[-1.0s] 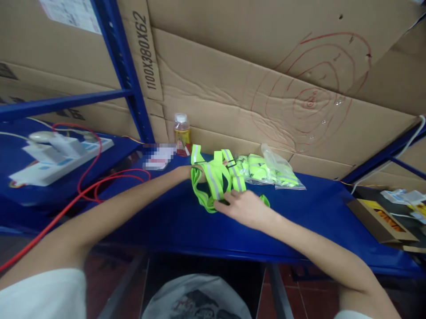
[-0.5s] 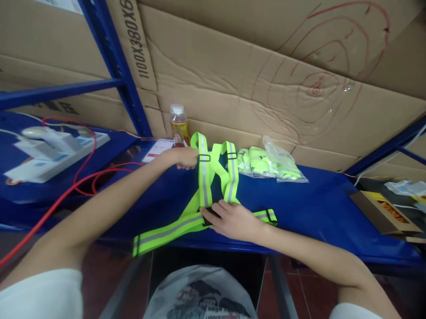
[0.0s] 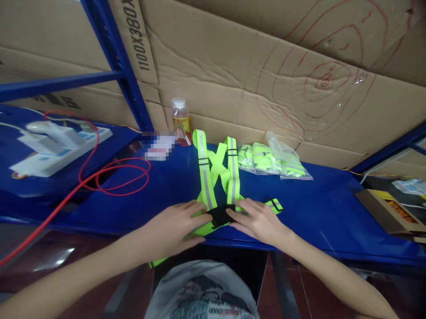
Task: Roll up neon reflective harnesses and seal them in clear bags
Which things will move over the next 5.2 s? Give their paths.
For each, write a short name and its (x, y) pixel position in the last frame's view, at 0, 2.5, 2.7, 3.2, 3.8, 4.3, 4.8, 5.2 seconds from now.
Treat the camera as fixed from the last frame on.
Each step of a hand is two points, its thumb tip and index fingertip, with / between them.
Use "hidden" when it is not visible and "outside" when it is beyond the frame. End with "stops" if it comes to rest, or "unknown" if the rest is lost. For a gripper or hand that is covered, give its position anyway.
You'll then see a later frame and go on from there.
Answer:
neon reflective harness: (218, 191) (213, 191) (214, 189) (211, 192) (210, 192) (214, 193) stops
right hand: (231, 224)/(227, 212) (236, 230)/(237, 204) (228, 231)/(229, 209) (220, 241)/(226, 210) (220, 244)/(214, 230) (232, 236)/(221, 222) (231, 242)/(225, 216) (228, 228)/(224, 217)

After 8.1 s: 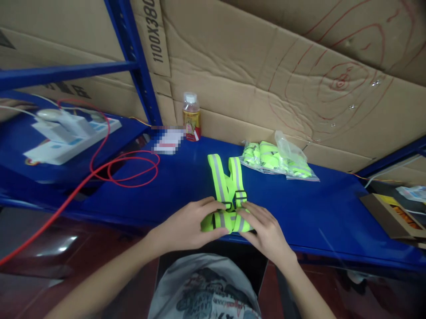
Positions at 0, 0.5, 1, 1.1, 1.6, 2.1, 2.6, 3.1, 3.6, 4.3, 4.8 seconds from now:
right hand: (238, 230)/(235, 213) (238, 234)/(232, 219) (238, 232)/(238, 218) (233, 234)/(236, 220) (231, 223)/(233, 213) (240, 206)/(243, 215) (237, 215)/(242, 208) (244, 208)/(241, 203) (245, 200)/(246, 205) (241, 202)/(241, 199) (240, 206)/(242, 204)

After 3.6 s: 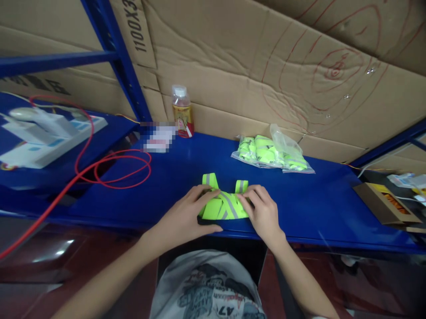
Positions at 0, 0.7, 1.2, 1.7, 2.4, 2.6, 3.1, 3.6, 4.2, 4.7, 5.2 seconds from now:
neon reflective harness: (224, 203) (225, 203) (225, 205) (234, 199) (233, 176) (234, 176) (237, 175) (231, 175) (225, 176) (244, 171) (238, 180)
clear plastic zip bag: (284, 141) (284, 141) (284, 141) (284, 141) (284, 141) (284, 141) (284, 141) (282, 136) (227, 145) (216, 147) (223, 148)
left hand: (218, 224)/(221, 194) (218, 196)/(213, 197) (222, 217)/(214, 198) (223, 212)/(224, 189) (239, 172)/(238, 172) (241, 172)/(238, 171) (253, 165)/(247, 155) (291, 147)/(291, 150) (217, 149)/(221, 152) (216, 158)/(217, 159) (216, 162)/(224, 152)
right hand: (241, 196)/(242, 201) (237, 199)/(237, 195) (236, 202)/(239, 200) (240, 216)/(232, 175) (230, 187)/(237, 162) (233, 179)/(235, 162) (236, 176)/(235, 165) unknown

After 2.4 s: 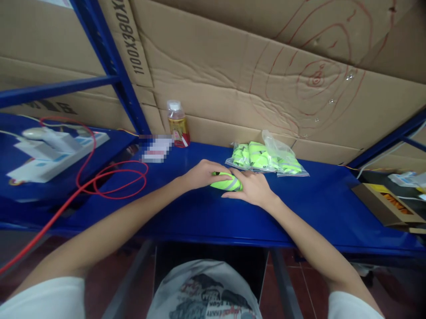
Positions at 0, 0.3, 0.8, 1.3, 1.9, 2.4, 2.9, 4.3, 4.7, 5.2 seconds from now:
neon reflective harness: (226, 182) (227, 181) (230, 180) (225, 181) (218, 182) (236, 176) (230, 186) (234, 177) (236, 173) (235, 173)
clear plastic zip bag: (276, 146) (276, 146) (276, 146) (273, 141) (220, 152) (209, 154) (216, 155) (221, 138) (223, 135) (230, 143)
left hand: (231, 178)/(231, 177) (232, 177)/(231, 176) (243, 170)/(238, 160) (282, 151)/(283, 153) (210, 156)/(215, 159) (210, 165)/(211, 166) (210, 169)/(217, 159) (219, 176)/(232, 172) (218, 170)/(227, 165) (221, 172)/(223, 167)
right hand: (223, 193)/(230, 168) (226, 184)/(228, 168) (229, 181)/(228, 171) unknown

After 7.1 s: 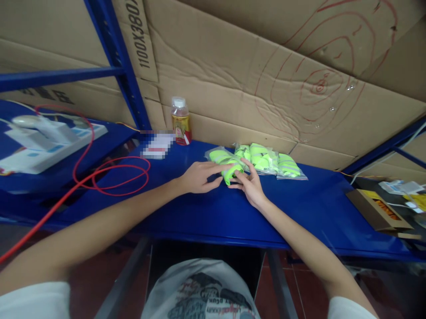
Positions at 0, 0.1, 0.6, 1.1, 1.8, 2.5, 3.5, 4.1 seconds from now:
neon reflective harness: (228, 167) (228, 167) (223, 163) stops
left hand: (222, 178)/(233, 167) (224, 179)/(233, 167) (222, 174)/(227, 162) (220, 177)/(226, 168) (217, 173)/(228, 167) (223, 185)/(226, 171) (219, 173)/(221, 174) (217, 173)/(224, 177)
right hand: (235, 171)/(241, 160) (235, 171)/(240, 163) (228, 179)/(237, 168) (229, 176)/(233, 174) (231, 179)/(229, 165) (225, 179)/(233, 176) (231, 180)/(231, 165) (233, 178)/(228, 166)

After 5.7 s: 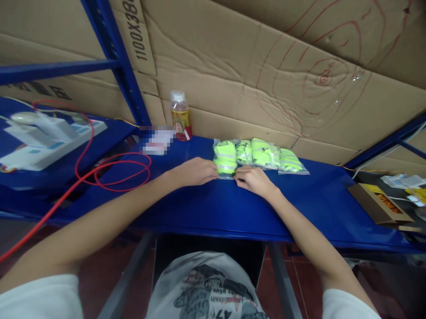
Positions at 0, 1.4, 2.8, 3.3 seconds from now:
right hand: (236, 180)/(235, 183) (232, 176)/(229, 176) stops

